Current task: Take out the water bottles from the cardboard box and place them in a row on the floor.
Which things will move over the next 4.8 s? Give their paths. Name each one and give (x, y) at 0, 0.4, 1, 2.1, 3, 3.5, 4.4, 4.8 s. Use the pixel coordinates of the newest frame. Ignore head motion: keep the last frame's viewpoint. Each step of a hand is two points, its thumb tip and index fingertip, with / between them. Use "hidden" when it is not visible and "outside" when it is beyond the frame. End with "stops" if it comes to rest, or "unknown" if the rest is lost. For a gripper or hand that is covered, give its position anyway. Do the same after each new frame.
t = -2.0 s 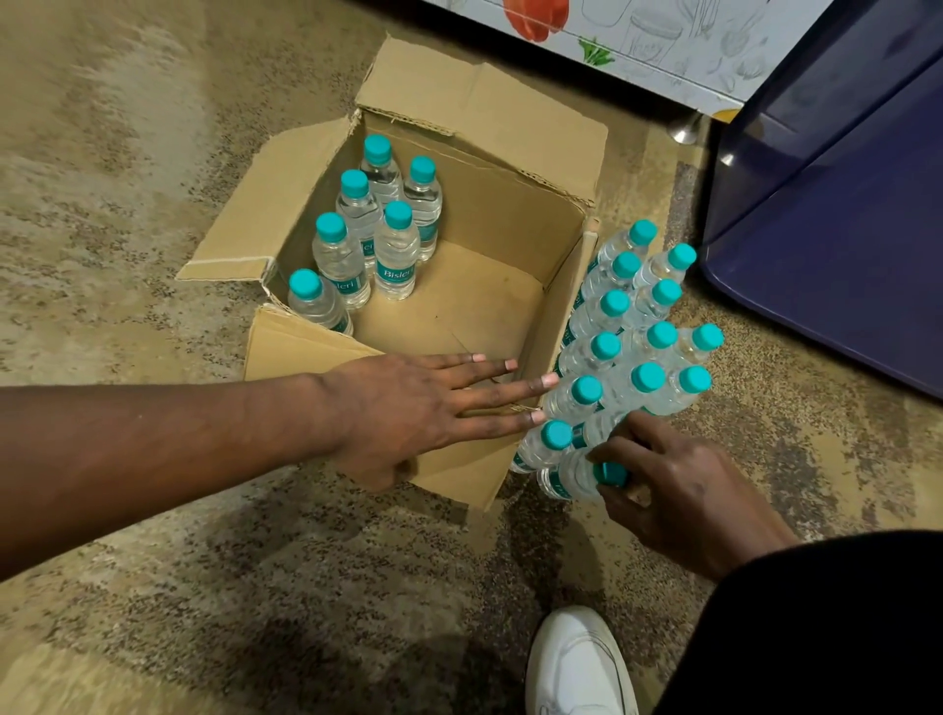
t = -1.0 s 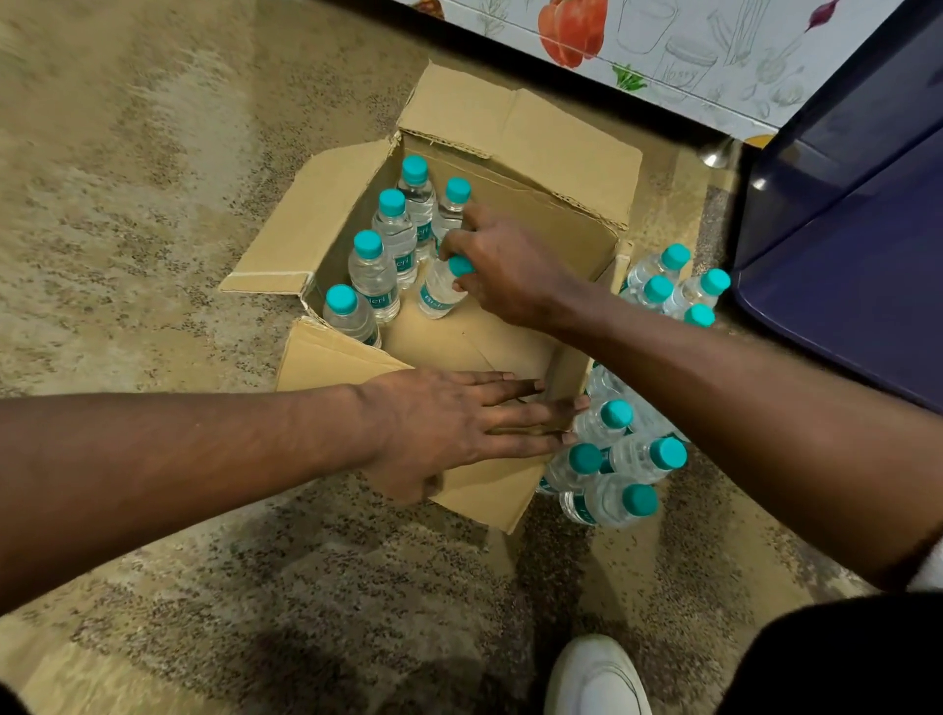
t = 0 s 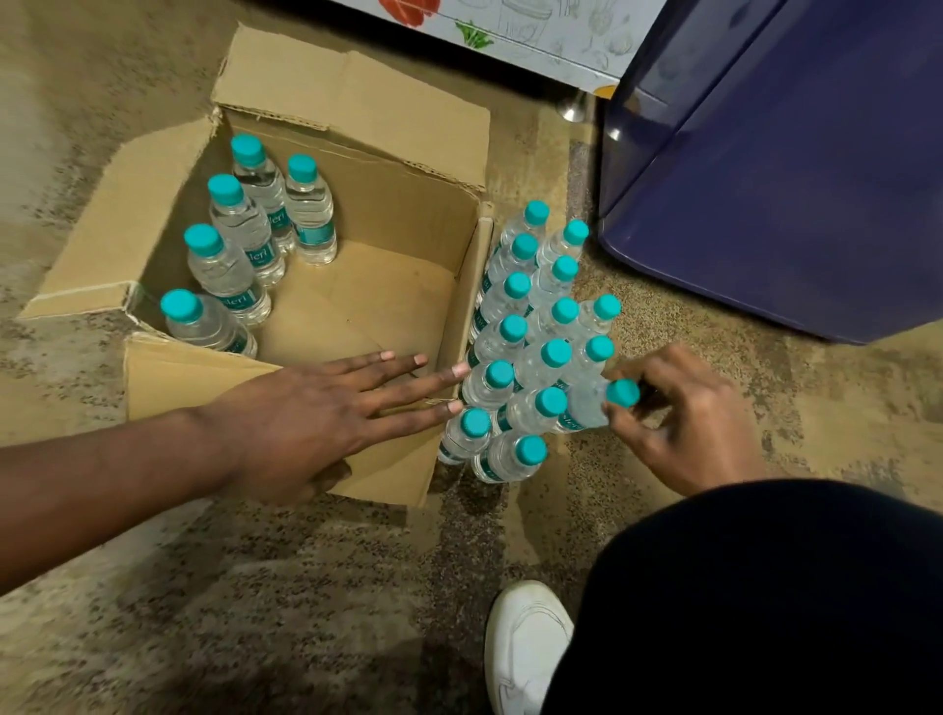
small water bottle with teal cap: (311, 211) (311, 211) (303, 211) (490, 489) (456, 488) stops
small water bottle with teal cap: (227, 276) (227, 276) (227, 276) (227, 276) (227, 276) (234, 281) (642, 431) (577, 467)
left hand: (349, 466)/(458, 394) (360, 470)/(453, 402) (334, 470)/(368, 339) (327, 464)/(343, 349) (314, 446)/(326, 370) (311, 450)/(317, 375) (342, 493)/(382, 367) (333, 479)/(380, 370)
right hand: (609, 404)/(612, 376) (583, 382)/(595, 361) (311, 213)/(283, 150) (495, 489)/(496, 447) (364, 363)/(349, 332) (230, 263)/(203, 242) (693, 442)/(700, 374) (606, 482)/(604, 445)

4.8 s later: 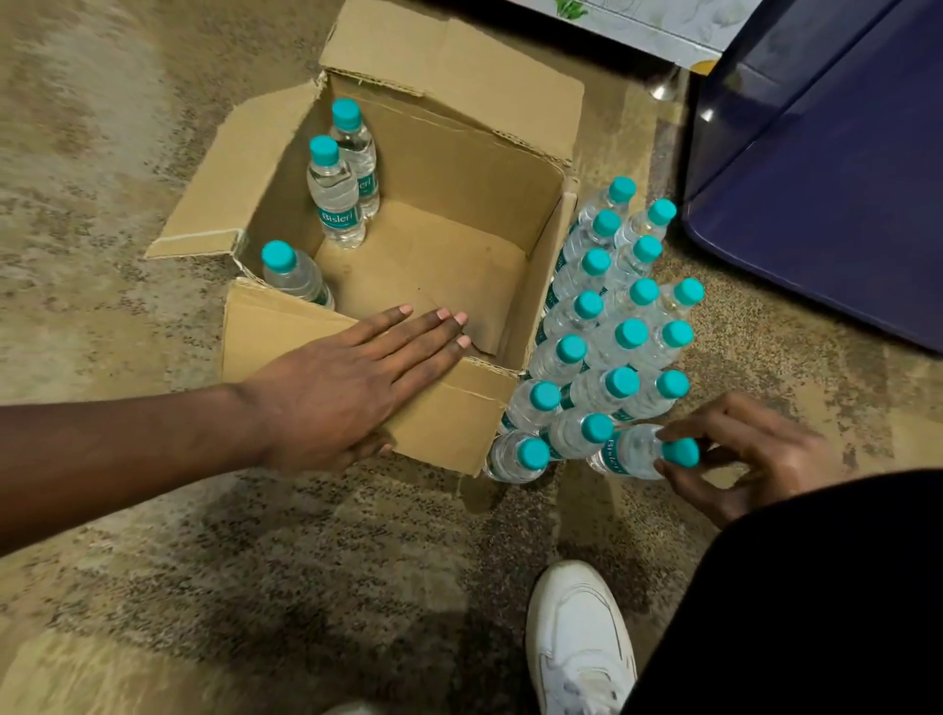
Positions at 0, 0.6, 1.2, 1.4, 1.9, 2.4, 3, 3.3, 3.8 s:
small water bottle with teal cap: (296, 276) (296, 276) (281, 270) (307, 246) (699, 234) (747, 431) (696, 452) stops
left hand: (401, 433)/(458, 331) (373, 418)/(412, 310) (345, 430)/(378, 304) (349, 431)/(380, 303) (407, 432)/(420, 301) (402, 429)/(422, 311) (389, 424)/(416, 313) (353, 405)/(363, 286) (335, 391)/(333, 270)
right hand: (674, 469)/(676, 431) (540, 321)/(537, 304) (269, 259)/(268, 228) (300, 223)/(307, 189) (771, 202)/(792, 179) (780, 437)/(797, 414) (719, 416)/(728, 382) (508, 252)/(505, 214) (345, 215)/(314, 158)

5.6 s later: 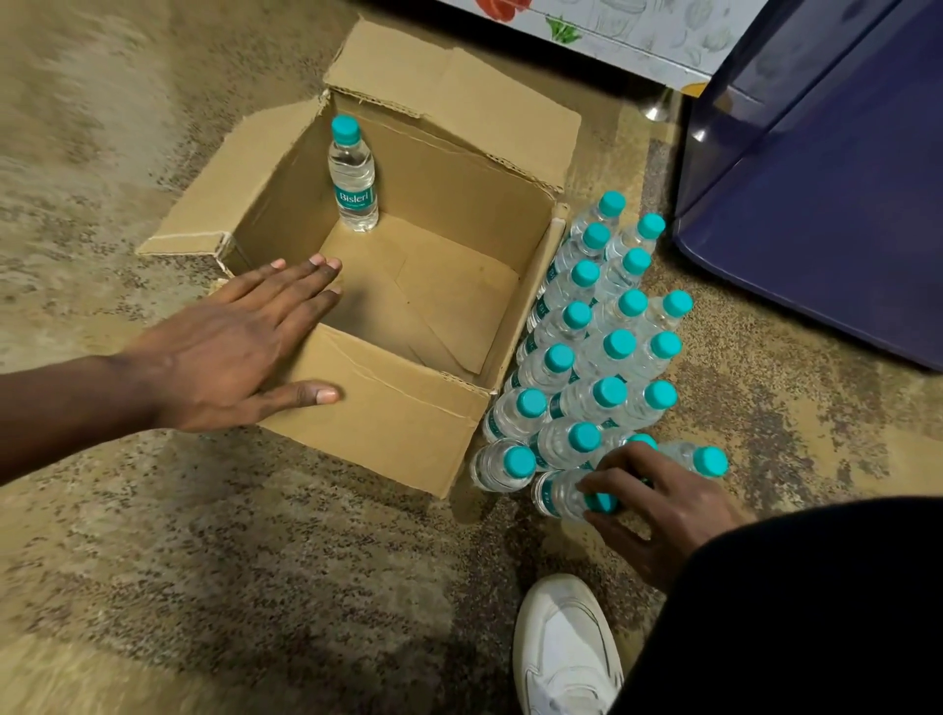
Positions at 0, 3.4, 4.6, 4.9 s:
small water bottle with teal cap: (352, 175) (683, 465) (679, 243) (667, 211)
left hand: (335, 387)/(337, 278) (376, 399)/(391, 292) (371, 398)/(380, 292) (370, 397)/(379, 292)
right hand: (587, 525)/(575, 489) (725, 483)/(736, 437) (701, 234)/(711, 207) (685, 210)/(693, 184)

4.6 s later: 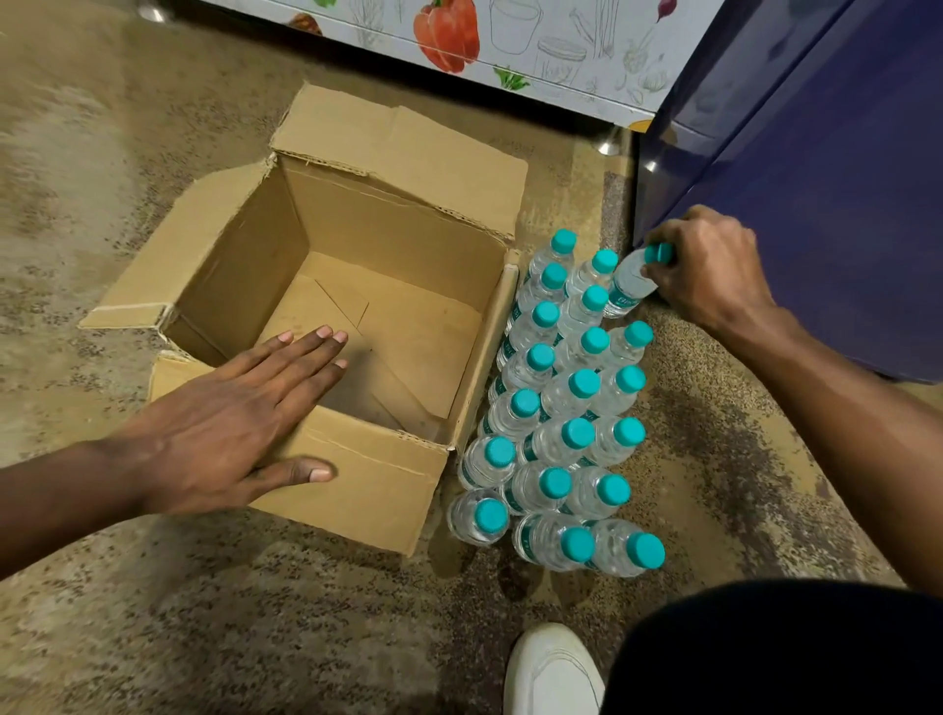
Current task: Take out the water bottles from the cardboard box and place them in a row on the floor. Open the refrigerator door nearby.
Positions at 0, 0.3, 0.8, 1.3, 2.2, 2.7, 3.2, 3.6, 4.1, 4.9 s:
small water bottle with teal cap: (635, 277) (621, 247) (585, 236) (579, 230) stops
left hand: (332, 461)/(338, 350) (331, 461)/(337, 350) (336, 461)/(338, 351) (355, 454)/(357, 342) unknown
right hand: (654, 268)/(661, 241) (638, 244)/(643, 219) (590, 230)/(590, 202) (603, 219)/(590, 177) outside unknown

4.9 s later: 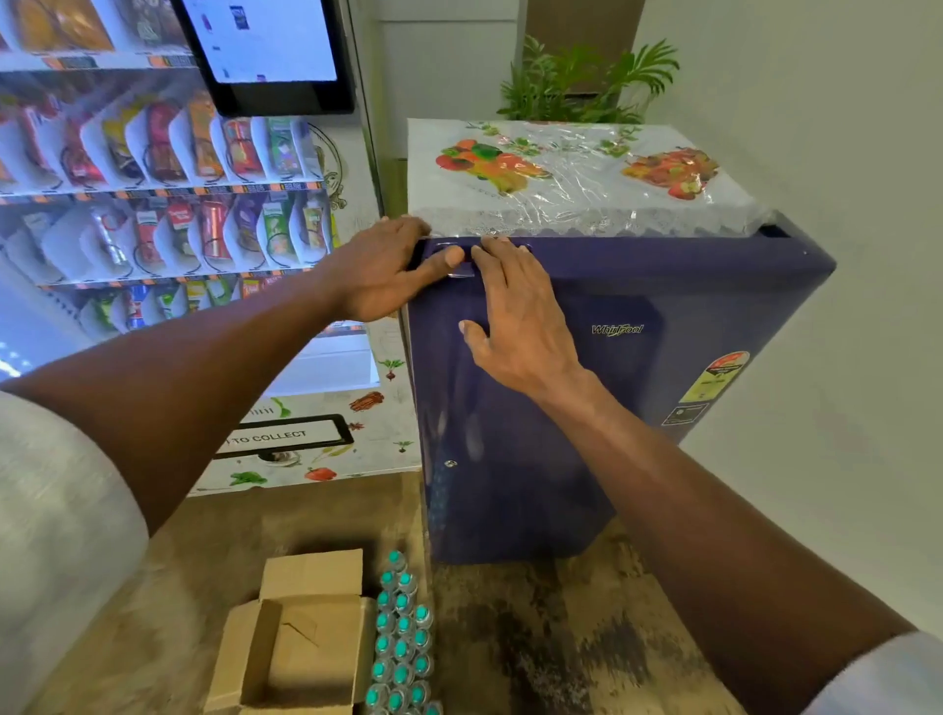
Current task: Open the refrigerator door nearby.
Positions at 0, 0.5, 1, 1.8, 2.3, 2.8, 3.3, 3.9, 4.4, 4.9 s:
purple refrigerator door: (589, 383) (595, 380) (591, 409) (593, 464) (634, 519) (702, 548) (751, 547) (785, 523) (788, 511) (786, 500)
left hand: (461, 254)/(429, 239) (449, 244)/(419, 264) (459, 266)/(423, 267) (521, 416)/(537, 360) outside/(771, 535) outside outside outside outside outside
right hand: (465, 321)/(482, 245) (440, 330)/(481, 269) (437, 370)/(491, 303) (473, 503)/(570, 398) (642, 675)/(802, 545) outside outside outside outside outside

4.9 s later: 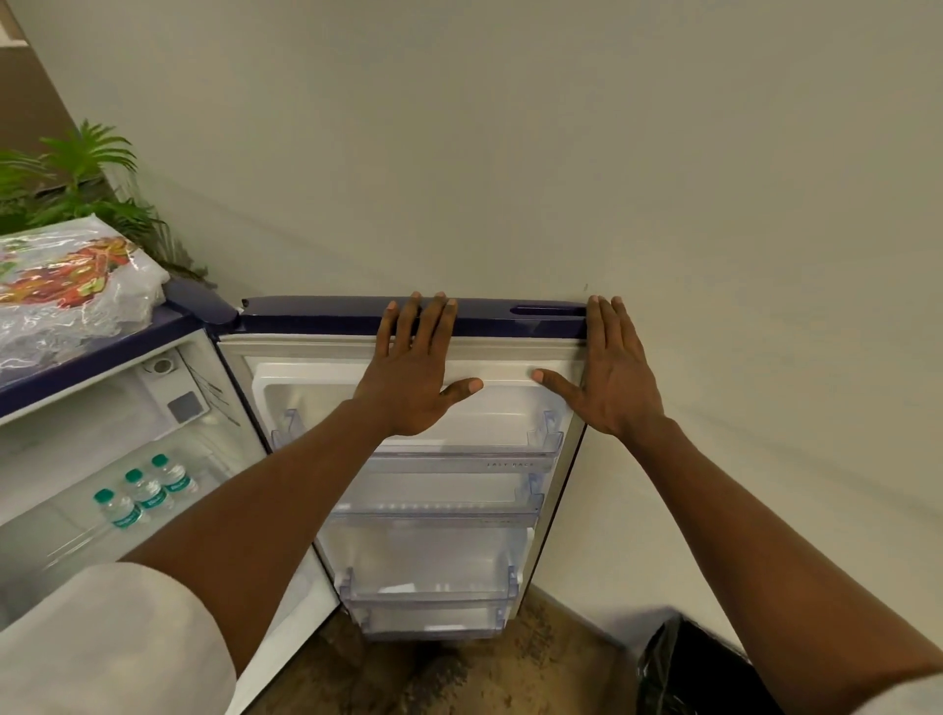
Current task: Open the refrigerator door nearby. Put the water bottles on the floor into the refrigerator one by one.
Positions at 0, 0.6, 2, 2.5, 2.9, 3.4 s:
purple refrigerator door: (427, 464) (419, 455) (430, 445) (450, 401) stops
left hand: (477, 375)/(449, 302) (484, 370)/(447, 293) (471, 377)/(434, 298) (303, 598)/(230, 553) outside/(58, 699) (98, 700)/(19, 687)
right hand: (536, 368)/(594, 306) (539, 354)/(591, 290) (522, 354)/(572, 294) (379, 549)/(385, 503) (254, 646)/(268, 592) (159, 652)/(175, 602)

